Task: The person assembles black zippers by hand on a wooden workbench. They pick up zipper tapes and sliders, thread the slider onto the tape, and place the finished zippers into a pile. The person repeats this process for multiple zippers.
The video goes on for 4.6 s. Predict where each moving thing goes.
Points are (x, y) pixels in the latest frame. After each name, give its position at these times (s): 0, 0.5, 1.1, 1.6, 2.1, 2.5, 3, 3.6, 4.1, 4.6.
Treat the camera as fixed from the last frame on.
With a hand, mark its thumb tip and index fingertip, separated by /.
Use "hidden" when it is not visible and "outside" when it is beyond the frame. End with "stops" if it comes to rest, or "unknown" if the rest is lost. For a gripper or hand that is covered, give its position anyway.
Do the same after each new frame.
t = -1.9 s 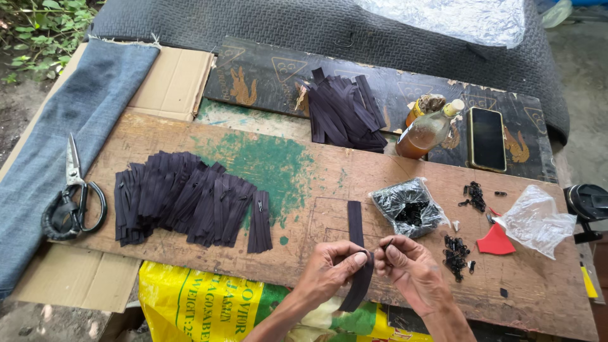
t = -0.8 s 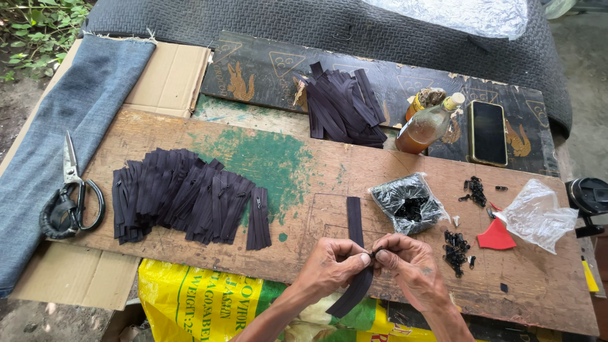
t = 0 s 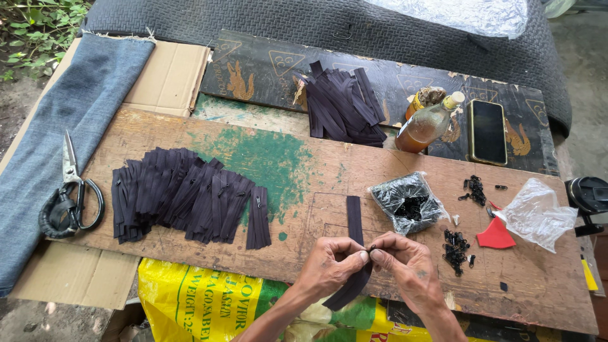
black zipper tape: (357, 282) (363, 265) (365, 268) (366, 271) (367, 277) (365, 271) (363, 269) (368, 273) stops
small black zipper slider: (367, 249) (364, 247) (366, 253) (366, 255) (368, 262) (366, 252) (365, 247) (369, 256) (370, 255) hidden
left hand: (366, 256)/(367, 259) (361, 248)/(361, 253) (363, 257)/(363, 262) (361, 260)/(362, 265) (362, 269)/(359, 272) (364, 257)/(364, 263) (364, 254)/(362, 259) (365, 263)/(364, 267) (366, 262)/(364, 265) (367, 254)/(371, 256)
right hand: (373, 255)/(371, 246) (376, 254)/(377, 231) (377, 267)/(376, 237) (379, 267)/(374, 237) (379, 274)/(371, 241) (377, 263)/(373, 251) (378, 260)/(373, 248) (381, 272)/(378, 242) (379, 269)/(371, 243) (380, 264)/(378, 247)

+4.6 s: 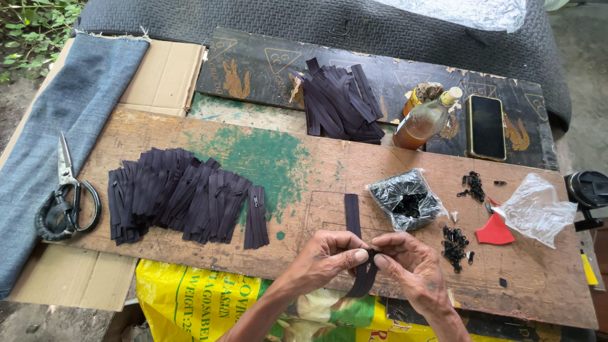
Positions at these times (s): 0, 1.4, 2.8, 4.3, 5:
left hand: (364, 253)/(369, 255) (367, 253)/(370, 255) (362, 243)/(363, 249) (370, 257)/(373, 245) (373, 272)/(371, 256)
right hand: (377, 262)/(376, 245) (380, 259)/(386, 247) (377, 258)/(376, 247) (381, 247)/(379, 242) (393, 233)/(394, 230)

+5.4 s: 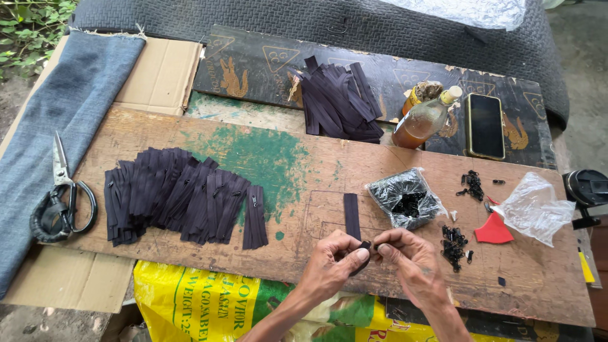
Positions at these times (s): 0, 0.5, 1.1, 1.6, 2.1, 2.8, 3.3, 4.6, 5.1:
black zipper tape: (361, 260) (355, 283) (354, 280) (358, 269) (360, 260) (365, 264) (363, 265) (363, 270) (360, 273)
small black zipper slider: (375, 247) (370, 252) hidden hidden (361, 239) (364, 249) stops
left hand: (365, 253)/(363, 254) (362, 254)/(367, 254) (363, 254)/(367, 256) (362, 247)/(365, 249) (357, 242)/(361, 246) (361, 255)/(362, 259) (359, 252)/(360, 257) (360, 258)/(361, 261) (358, 253)/(358, 259)
right hand: (383, 250)/(379, 242) (378, 252)/(375, 244) (375, 254)/(371, 246) (368, 249)/(366, 242) (369, 249)/(374, 229) (376, 265)/(376, 236) (377, 260)/(377, 235) (376, 262)/(377, 238) (376, 260)/(372, 247)

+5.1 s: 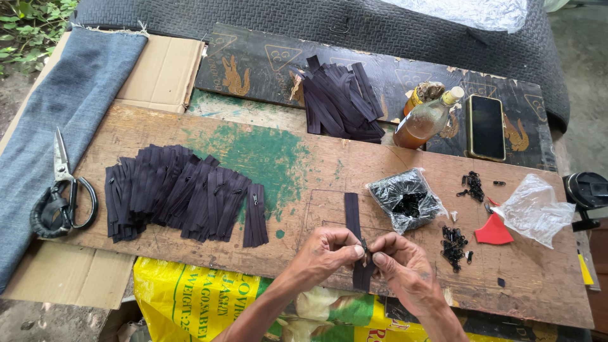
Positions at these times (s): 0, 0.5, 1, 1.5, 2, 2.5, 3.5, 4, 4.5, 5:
left hand: (360, 250)/(359, 256) (359, 246)/(360, 251) (364, 253)/(362, 258) (362, 254)/(361, 258) (364, 255)/(363, 257) (365, 252)/(369, 252) stops
right hand: (378, 257)/(374, 245) (381, 255)/(377, 247) (377, 261)/(384, 236) (377, 261)/(383, 235) (375, 259)/(377, 231) (380, 259)/(379, 238) (379, 258)/(376, 245) stops

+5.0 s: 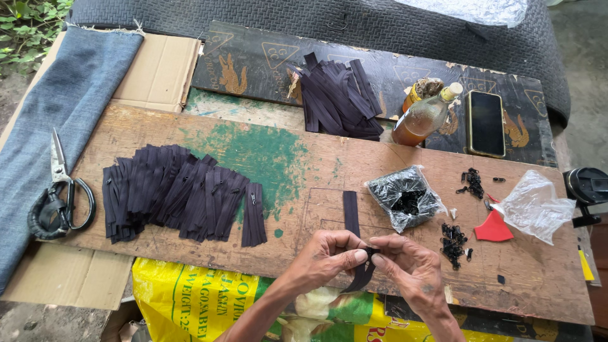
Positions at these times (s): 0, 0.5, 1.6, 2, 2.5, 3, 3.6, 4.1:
black zipper tape: (363, 272) (363, 273) (371, 273) (367, 270) (364, 258) (360, 265) (292, 219) (254, 214)
black zipper tape: (351, 218) (351, 218) (351, 218) (351, 218) (351, 218) (351, 218) (351, 218) (336, 234)
left hand: (364, 254)/(368, 253) (365, 254)/(368, 255) (368, 252)/(370, 254) (368, 250)/(366, 254) (364, 243)/(366, 244) (361, 239)/(358, 248) (290, 217)/(282, 193) (329, 235)/(337, 231)
right hand: (376, 263)/(375, 243) (378, 261)/(374, 247) (380, 259)/(381, 252) (374, 255)/(374, 254) (365, 263)/(372, 246) (371, 251)/(368, 249) (373, 238)/(369, 233) (355, 248)/(352, 249)

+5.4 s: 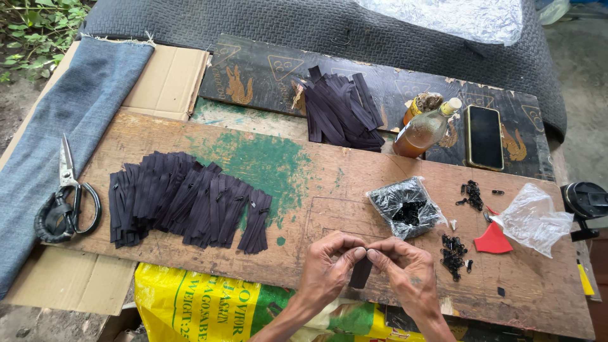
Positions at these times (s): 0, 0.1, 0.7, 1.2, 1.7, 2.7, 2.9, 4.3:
black zipper tape: (361, 270) (362, 270) (373, 275) (364, 272) (374, 264) (375, 234) (366, 239) (362, 235)
small black zipper slider: hidden hidden hidden (405, 247) (408, 247) (384, 242) (377, 242) (371, 231)
left hand: (363, 250)/(365, 247) (363, 251)/(364, 248) (372, 261)/(370, 254) (359, 257)/(358, 256) (360, 254)/(360, 255) (368, 243)/(372, 244) (371, 242)/(374, 245) (364, 236)/(368, 241)
right hand: (371, 254)/(368, 248) (371, 255)/(368, 250) (385, 246)/(381, 242) (418, 255)/(417, 248) (414, 253)/(413, 245) (396, 240)/(389, 234) (388, 244)/(383, 234) (381, 237)/(379, 219)

